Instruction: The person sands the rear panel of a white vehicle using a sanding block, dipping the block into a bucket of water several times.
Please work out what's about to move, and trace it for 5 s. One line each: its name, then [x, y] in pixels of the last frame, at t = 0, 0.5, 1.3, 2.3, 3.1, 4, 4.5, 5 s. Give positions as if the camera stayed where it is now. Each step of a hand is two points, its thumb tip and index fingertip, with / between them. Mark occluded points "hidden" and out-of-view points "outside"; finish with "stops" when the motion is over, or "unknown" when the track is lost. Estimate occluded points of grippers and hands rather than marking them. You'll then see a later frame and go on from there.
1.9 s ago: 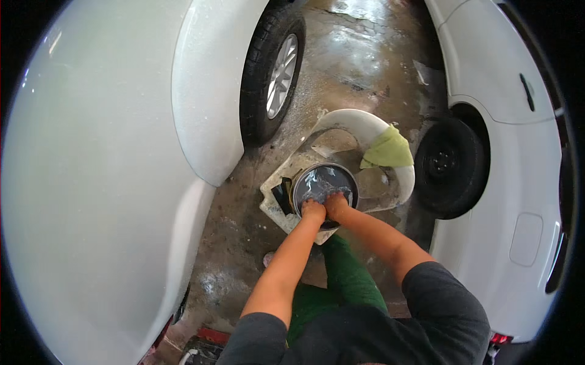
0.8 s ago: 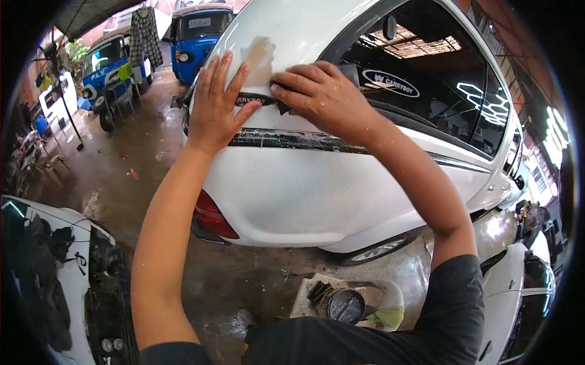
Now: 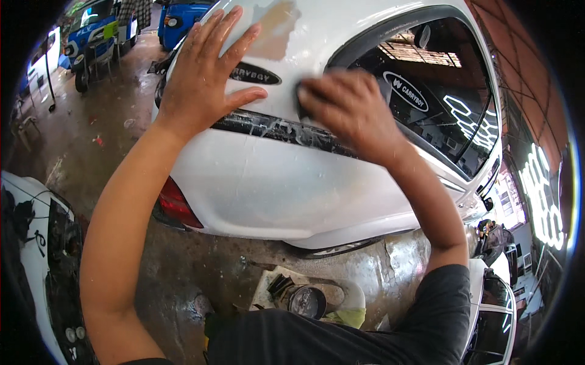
black sanding block with sandpaper: [331, 99] [338, 86] [322, 49] [341, 97] [322, 74] [342, 80] [325, 51] [330, 60]
left hand: [259, 97]/[256, 26] [262, 97]/[262, 26] [263, 97]/[264, 25] [260, 97]/[261, 24] [258, 92]/[261, 25] [271, 87]/[266, 18] [268, 87]/[263, 19] [271, 87]/[268, 18]
right hand: [324, 114]/[303, 95] [328, 100]/[305, 81] [311, 72]/[290, 47] [326, 103]/[311, 85] [322, 86]/[295, 75] [336, 98]/[308, 87] [319, 77]/[286, 64] [327, 82]/[291, 74]

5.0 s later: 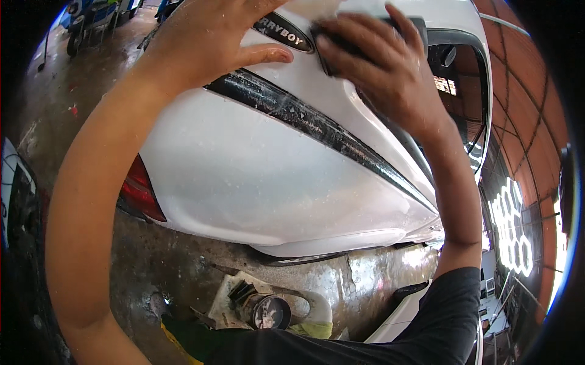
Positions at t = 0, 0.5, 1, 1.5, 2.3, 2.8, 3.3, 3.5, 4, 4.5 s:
black sanding block with sandpaper: [362, 46] [358, 58] [364, 59] [341, 27] [350, 62] [350, 67] [359, 20] [355, 85] [351, 27] [360, 60]
right hand: [347, 70]/[315, 48] [344, 82]/[322, 55] [343, 82]/[332, 55] [337, 47]/[330, 12] [333, 82]/[330, 54] [330, 89]/[329, 60] [355, 30]/[347, 9] [340, 103]/[328, 78] [342, 53]/[312, 24] [351, 77]/[327, 54]

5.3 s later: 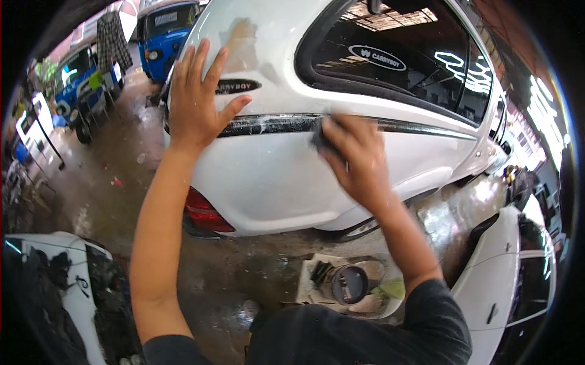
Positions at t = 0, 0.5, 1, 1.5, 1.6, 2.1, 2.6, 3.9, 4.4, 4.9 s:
black sanding block with sandpaper: [335, 135] [330, 287] [306, 278] [343, 282] hidden hidden hidden [289, 45] [279, 40] [267, 37]
left hand: [247, 96]/[227, 48] [275, 76]/[239, 15] [241, 59]/[227, 12] [360, 205]/[371, 166] [410, 279]/[433, 234] [439, 244]/[453, 220] [338, 261]/[335, 245] [214, 66]/[178, 50] [207, 66]/[171, 56] [209, 64]/[174, 54]
right hand: [325, 153]/[326, 124] [323, 293]/[331, 280] [299, 286]/[307, 270] [338, 287]/[346, 275] [344, 285]/[351, 273] [340, 286]/[343, 281] [337, 294]/[340, 292] [291, 73]/[261, 70] [291, 65]/[257, 75] [284, 60]/[251, 71]

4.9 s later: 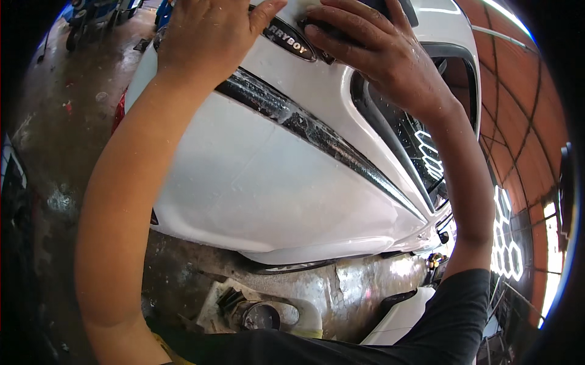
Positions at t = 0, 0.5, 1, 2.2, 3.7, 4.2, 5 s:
black sanding block with sandpaper: [360, 24] [366, 36] [362, 37] [351, 12] [381, 85] [273, 298] [233, 313]
right hand: [354, 58]/[313, 41] [356, 60]/[316, 45] [352, 64]/[318, 49] [345, 48]/[300, 36] [361, 111]/[334, 88] [261, 305]/[272, 286] [223, 323]/[236, 308]

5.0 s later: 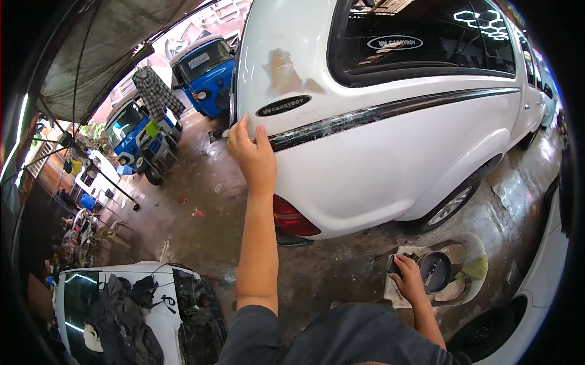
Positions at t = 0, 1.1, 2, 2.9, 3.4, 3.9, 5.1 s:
left hand: [264, 129]/[247, 116] [247, 119]/[249, 116] [255, 130]/[254, 117] [262, 116]/[254, 116] [262, 123]/[255, 118] [275, 127]/[267, 116] [309, 128]/[299, 113]

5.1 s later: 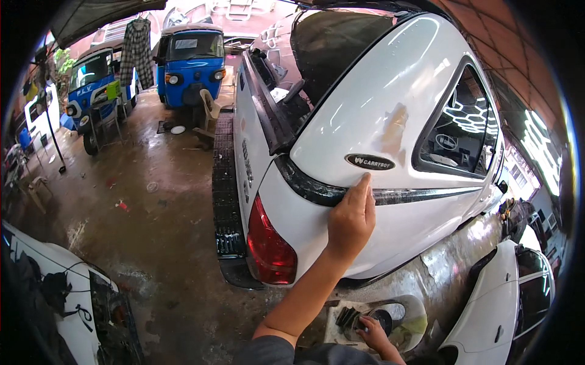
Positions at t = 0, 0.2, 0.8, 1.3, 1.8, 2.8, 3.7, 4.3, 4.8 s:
black sanding block with sandpaper: [362, 324] [360, 326] [362, 331] hidden hidden hidden [301, 305] [309, 260] [373, 123]
left hand: [367, 190]/[365, 171] [364, 192]/[350, 164] [351, 182]/[321, 153] [324, 170]/[302, 149] [371, 287]/[367, 276] [349, 337]/[348, 337] [292, 301]/[295, 295] [316, 263]/[316, 246] [376, 135]/[383, 104]
right hand: [355, 333]/[360, 319] [353, 334]/[358, 321] [357, 337]/[361, 326] [359, 351]/[361, 345] [370, 336]/[372, 332] [363, 333]/[362, 332] [312, 312]/[313, 308] [317, 271]/[318, 268] [416, 176]/[432, 164]

